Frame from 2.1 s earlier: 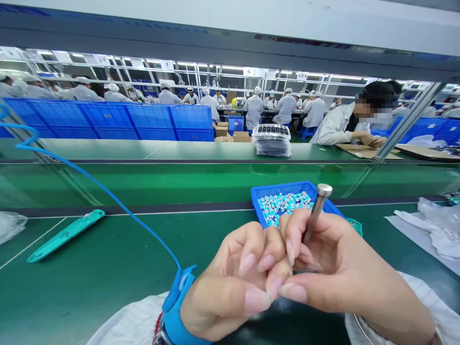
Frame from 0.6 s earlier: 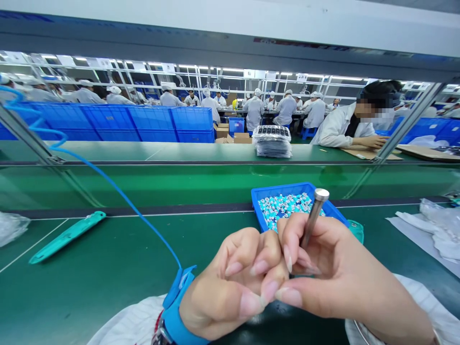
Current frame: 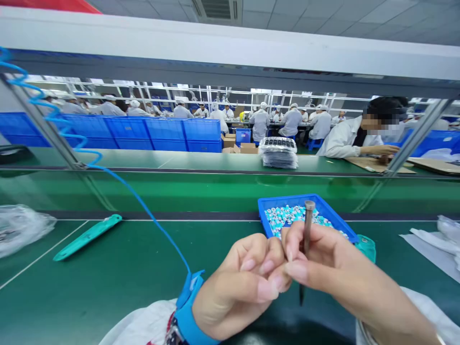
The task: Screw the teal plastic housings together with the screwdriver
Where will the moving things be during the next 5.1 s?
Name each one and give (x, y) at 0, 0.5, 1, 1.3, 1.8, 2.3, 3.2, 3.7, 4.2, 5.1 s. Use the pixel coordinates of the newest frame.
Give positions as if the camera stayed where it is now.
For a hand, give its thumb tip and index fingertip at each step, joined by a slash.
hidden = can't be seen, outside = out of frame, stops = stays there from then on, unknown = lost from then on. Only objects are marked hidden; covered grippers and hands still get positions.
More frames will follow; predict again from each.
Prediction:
metal screwdriver: (305, 252) (305, 274) (304, 290) (319, 309) (314, 319) (316, 322) (315, 320) (319, 302) stops
teal plastic housing: (89, 237) (90, 237) (107, 234) (181, 279) (270, 309) (271, 318) (271, 316) (266, 322) (272, 306) (272, 306)
left hand: (277, 305)/(248, 272) (128, 224)/(121, 224) (123, 218)/(123, 220) (199, 265)/(203, 244) (282, 281)/(272, 273) (285, 281)/(275, 280) (285, 279)/(275, 279) (289, 291)/(274, 282) (288, 275)/(278, 286) (299, 300)/(285, 312)

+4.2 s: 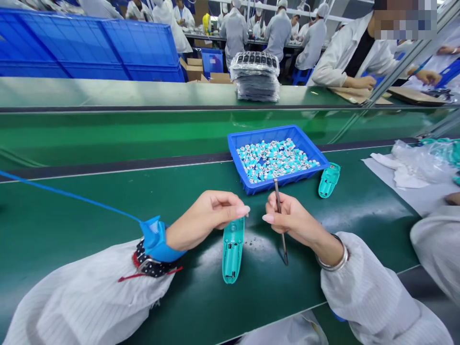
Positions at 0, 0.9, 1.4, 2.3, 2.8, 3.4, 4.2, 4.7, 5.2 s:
metal screwdriver: (281, 222) (281, 224) (267, 236) (266, 234) (266, 234) (265, 234) (267, 235) (267, 256) (267, 256)
left hand: (252, 209)/(243, 219) (261, 229)/(248, 239) (245, 224)/(246, 253) (243, 220)/(245, 249) (246, 219)/(247, 250) (246, 220)/(246, 251) (246, 217)/(249, 246) (241, 209)/(248, 228) (242, 197)/(233, 198)
right hand: (263, 219)/(274, 207) (264, 215)/(275, 213) (258, 223)/(268, 237) (251, 220)/(268, 234) (252, 221)/(268, 233) (252, 220)/(267, 233) (259, 219)/(271, 234) (275, 196)/(276, 227) (272, 197)/(276, 227)

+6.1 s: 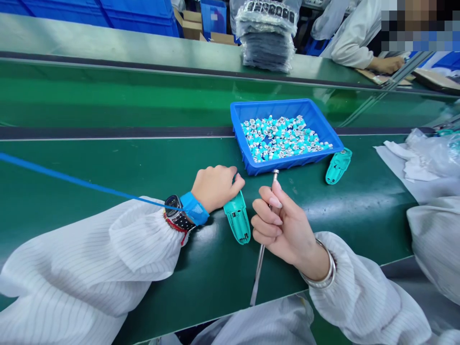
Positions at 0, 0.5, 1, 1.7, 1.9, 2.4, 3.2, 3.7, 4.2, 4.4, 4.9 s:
metal screwdriver: (264, 239) (267, 238) (269, 243) (315, 196) (306, 207) (306, 203) (291, 204) (294, 191) (292, 192) (291, 200) (288, 192)
teal plastic housing: (236, 210) (236, 210) (236, 210) (242, 215) (242, 216) (243, 219) (242, 223) stops
left hand: (239, 176)/(231, 183) (237, 176)/(229, 183) (236, 176)/(229, 183) (247, 180)/(237, 186) (248, 180)/(238, 186) (250, 182)/(242, 187) (251, 184)/(244, 190) stops
right hand: (272, 182)/(277, 209) (273, 180)/(278, 207) (270, 184)/(276, 206) (347, 167)/(321, 210) (334, 176)/(315, 222) (342, 178)/(315, 220) (313, 176)/(294, 217) (334, 158)/(303, 192) (328, 161)/(301, 193) (316, 178)/(295, 209) (326, 157)/(302, 189)

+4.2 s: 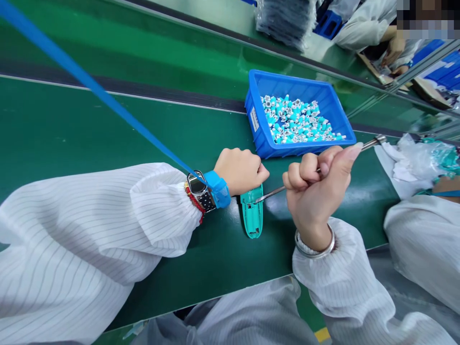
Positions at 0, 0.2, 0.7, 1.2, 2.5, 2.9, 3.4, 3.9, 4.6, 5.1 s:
metal screwdriver: (316, 172) (326, 177) (307, 174) (313, 173) (309, 178) (314, 183) (335, 217) (334, 244) (303, 237) (316, 225)
left hand: (261, 165)/(250, 171) (260, 166)/(249, 171) (262, 165)/(251, 169) (262, 165)/(251, 170) (263, 165)/(250, 167) (262, 165)/(253, 167) (261, 164)/(251, 164) stops
right hand: (364, 143)/(327, 173) (369, 154)/(326, 188) (356, 140)/(325, 171) (357, 139)/(321, 178) (352, 148)/(317, 182) (350, 162)/(309, 193) (379, 211)/(328, 232) (383, 239)/(336, 260) (336, 229)/(313, 252) (355, 211)/(321, 239)

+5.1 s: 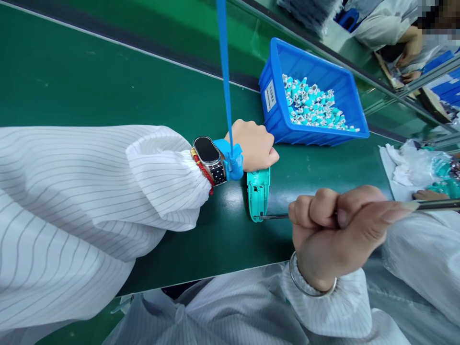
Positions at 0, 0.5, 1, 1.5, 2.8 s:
metal screwdriver: (345, 212) (346, 186) (345, 108) (295, 103) (319, 178)
teal plastic housing: (258, 184) (258, 181) (265, 190) (256, 169) (275, 195)
left hand: (272, 147)/(262, 146) (273, 148)/(258, 150) (283, 165)/(266, 166) (288, 143)/(272, 154) (304, 219)/(271, 212)
right hand: (401, 198)/(349, 227) (360, 176)/(324, 206) (327, 103)/(320, 108) (293, 103)/(293, 100) (306, 198)/(299, 198)

